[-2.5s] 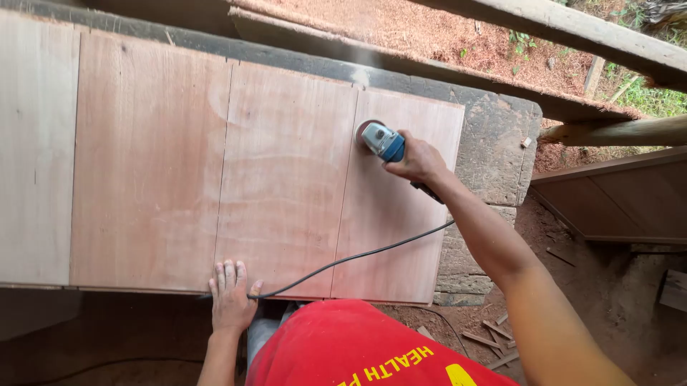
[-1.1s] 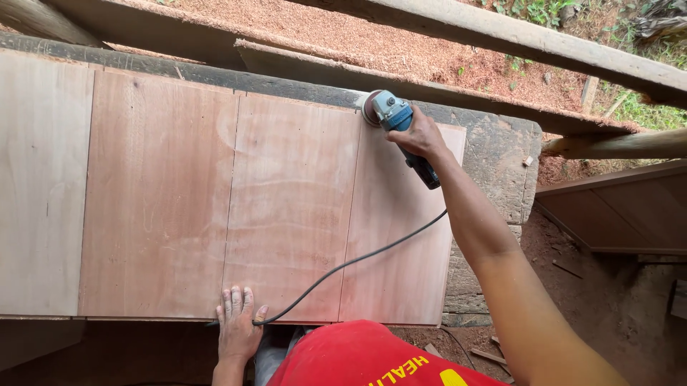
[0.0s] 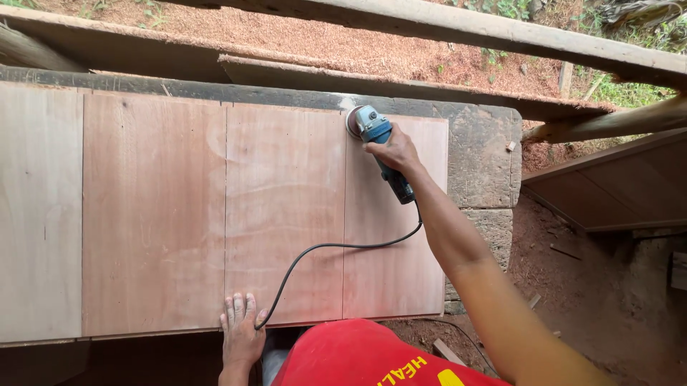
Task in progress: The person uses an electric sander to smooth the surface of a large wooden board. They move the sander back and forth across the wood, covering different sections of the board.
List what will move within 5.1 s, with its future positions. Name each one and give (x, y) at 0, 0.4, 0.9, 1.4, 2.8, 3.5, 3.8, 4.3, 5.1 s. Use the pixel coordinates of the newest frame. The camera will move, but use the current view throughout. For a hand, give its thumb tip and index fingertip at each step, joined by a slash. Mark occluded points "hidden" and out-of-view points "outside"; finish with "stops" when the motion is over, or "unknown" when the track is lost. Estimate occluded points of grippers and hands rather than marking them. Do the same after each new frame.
blue electric sander: (379, 137) (398, 135) (390, 140) (400, 141) (397, 140) (401, 136) (425, 127) (397, 152) (380, 241)
black power cord: (322, 246) (325, 245) (328, 244) (337, 250) (353, 256) (356, 253) (337, 233) (344, 247) (347, 286)
left hand: (264, 311)/(248, 294) (264, 310)/(249, 293) (266, 311)/(251, 293) (265, 310)/(250, 293) (268, 302)/(253, 284) (270, 300)/(254, 281) (269, 298)/(253, 281) (270, 301)/(255, 283) (275, 318)/(260, 301)
right hand: (367, 148)/(385, 129) (383, 140)/(405, 127) (377, 149)/(399, 133) (387, 150)/(406, 136) (387, 153)/(401, 131) (391, 150)/(402, 128) (411, 128)/(422, 119) (385, 161)/(399, 144) (374, 258)/(381, 229)

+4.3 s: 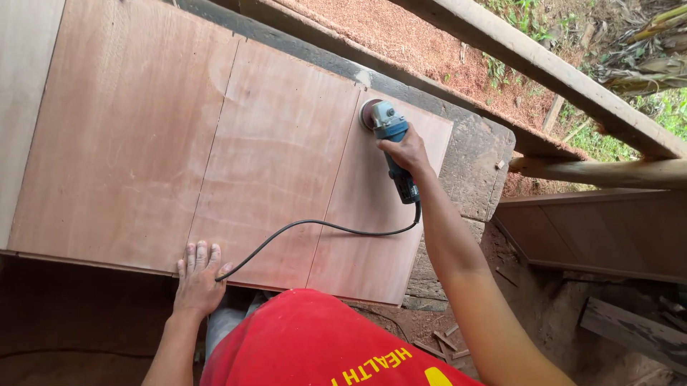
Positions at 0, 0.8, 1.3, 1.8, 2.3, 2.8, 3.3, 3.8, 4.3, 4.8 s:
blue electric sander: (393, 136) (358, 223) (357, 253) (329, 275) (333, 275) (325, 295) (351, 230) (383, 153) (408, 104) (370, 151)
black power cord: (317, 222) (314, 263) (303, 346) (299, 332) (309, 340) (336, 372) (355, 346) (370, 320) (351, 294) (342, 313)
left hand: (229, 264)/(215, 243) (232, 283)/(218, 263) (209, 381)/(198, 366) (215, 370)/(204, 357) outside/(218, 383) outside outside outside (285, 381)/(277, 383) (286, 385)/outside
right hand: (379, 143)/(395, 128) (349, 239)/(361, 211) (345, 266)/(359, 238) (324, 294)/(336, 263) (333, 297)/(332, 256) (334, 312)/(320, 276) (350, 252)/(349, 210) (373, 173)/(383, 141) (392, 111)/(409, 90) (358, 165)/(368, 139)

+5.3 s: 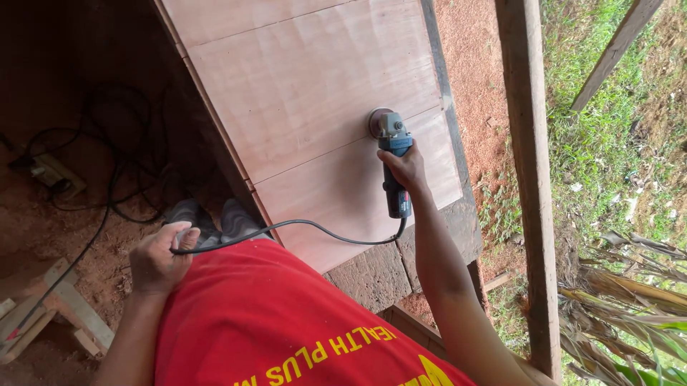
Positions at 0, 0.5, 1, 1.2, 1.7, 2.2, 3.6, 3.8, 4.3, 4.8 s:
blue electric sander: (395, 149) (359, 173) (329, 187) (316, 188) (301, 189) (379, 171) (455, 144) (460, 140) (452, 135) (398, 132)
black power cord: (294, 222) (283, 230) (275, 228) (274, 223) (270, 217) (299, 230) (323, 215) (315, 204) (313, 210) (294, 201)
left hand: (197, 228)/(185, 227) (190, 225)/(180, 225) (187, 224)/(177, 222) (186, 224)/(177, 222) (178, 220)/(175, 216) (192, 216)/(184, 209) (196, 209)/(188, 202) (185, 210)/(179, 204) (181, 216)/(173, 208) (180, 213)/(174, 206)
right hand: (381, 153)/(397, 143) (346, 183)/(364, 163) (316, 199)/(335, 176) (303, 203)/(321, 176) (293, 207)/(312, 172) (366, 183)/(385, 162) (444, 138)/(459, 134) (452, 132)/(464, 136) (441, 130)/(459, 127) (383, 139)/(404, 127)

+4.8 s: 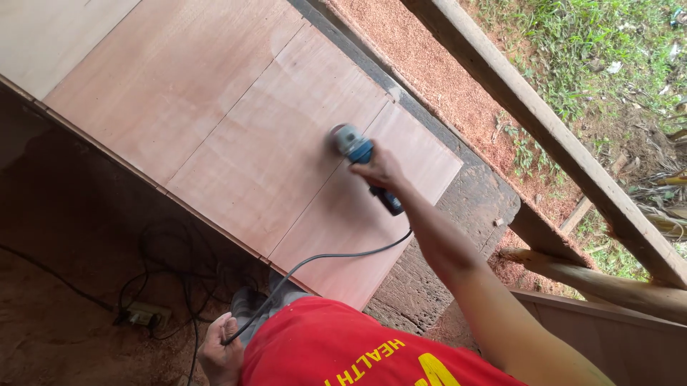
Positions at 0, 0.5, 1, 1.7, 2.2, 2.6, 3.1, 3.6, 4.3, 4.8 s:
blue electric sander: (361, 153) (289, 224) (337, 174) (404, 121) (390, 112) (351, 145) (312, 189) (284, 215) (294, 244) (340, 187)
black power cord: (316, 256) (286, 260) (295, 250) (328, 250) (324, 242) (300, 254) (271, 265) (257, 273) (273, 275) (294, 272)
left hand: (232, 317)/(226, 313) (225, 320)/(223, 317) (232, 318)/(231, 314) (241, 316)/(235, 313) (245, 322)/(239, 319) (243, 327)/(238, 325) (225, 331)/(223, 331) (218, 339)/(219, 340) (222, 338)/(223, 336) (230, 328)/(228, 328)
right hand: (351, 168)/(365, 145) (293, 244)/(295, 215) (328, 187)/(343, 162) (389, 125)/(409, 109) (374, 115)/(385, 103) (338, 154)/(351, 136) (303, 202)/(315, 180) (278, 233)/(288, 206) (288, 262)/(293, 228) (331, 202)/(342, 180)

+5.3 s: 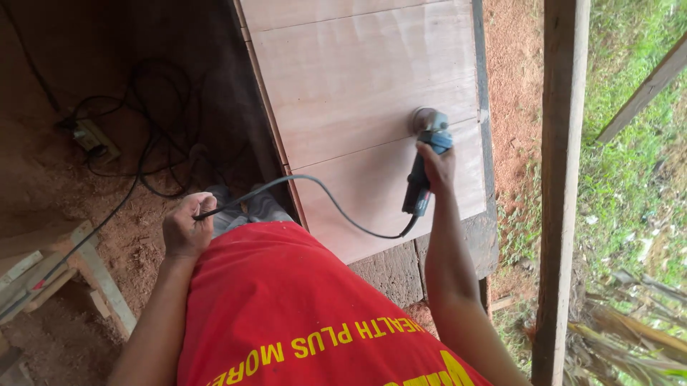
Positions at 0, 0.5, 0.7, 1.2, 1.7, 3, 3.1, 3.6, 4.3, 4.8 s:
blue electric sander: (430, 146) (349, 151) (324, 149) (357, 139) (437, 140) (353, 173) (332, 174) (373, 169) (424, 158) (367, 157)
black power cord: (305, 177) (262, 183) (257, 180) (264, 190) (300, 203) (281, 198) (275, 194) (292, 211) (287, 211) (282, 191)
left hand: (213, 197)/(208, 196) (162, 207)/(158, 214) (162, 209)/(159, 217) (161, 217)/(160, 229) (195, 207)/(185, 212) (188, 209)/(183, 216) (186, 208)/(182, 215) (194, 206)/(187, 212) (165, 202)/(162, 210) (178, 197)/(173, 207)
right hand: (420, 145)/(430, 140) (333, 156)/(354, 146) (308, 160)/(330, 140) (341, 150)/(365, 130) (424, 138)/(441, 134) (340, 184)/(360, 159) (323, 191)/(343, 160) (360, 183)/(382, 157) (414, 156)/(427, 152) (355, 166)/(379, 149)

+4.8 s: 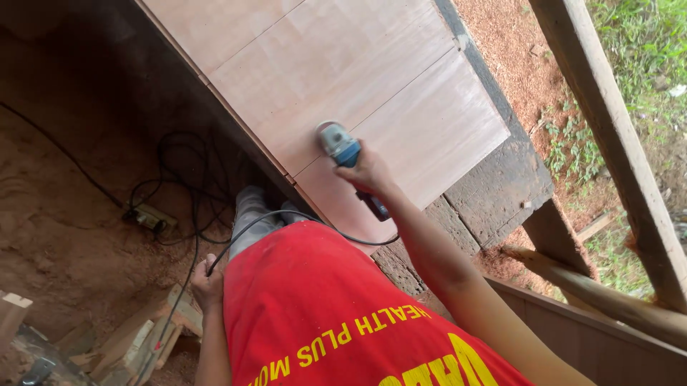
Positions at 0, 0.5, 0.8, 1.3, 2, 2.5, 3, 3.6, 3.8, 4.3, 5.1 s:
blue electric sander: (346, 154) (340, 155) (393, 134) (383, 114) (323, 118) (376, 92) (427, 58) (437, 73) (419, 91) (369, 112) (341, 127)
black power cord: (295, 212) (288, 212) (308, 211) (292, 210) (270, 193) (295, 194) (314, 181) (313, 177) (308, 186) (284, 188) (278, 193)
left hand: (211, 254)/(213, 262) (203, 241)/(204, 248) (212, 230)/(210, 237) (190, 235)/(194, 245) (185, 235)/(189, 243) (199, 229)/(198, 236) (204, 214)/(201, 222) (205, 215)/(206, 226) (201, 214)/(202, 226) (191, 226)/(193, 237) (194, 227)/(196, 237)
right hand: (336, 169)/(356, 141) (335, 175)/(350, 147) (379, 146)/(399, 124) (370, 123)/(391, 108) (317, 137)/(334, 111) (365, 108)/(386, 89) (412, 64)/(435, 59) (424, 72)/(446, 68) (405, 96)/(425, 87) (359, 126)/(382, 107) (335, 145)/(352, 120)

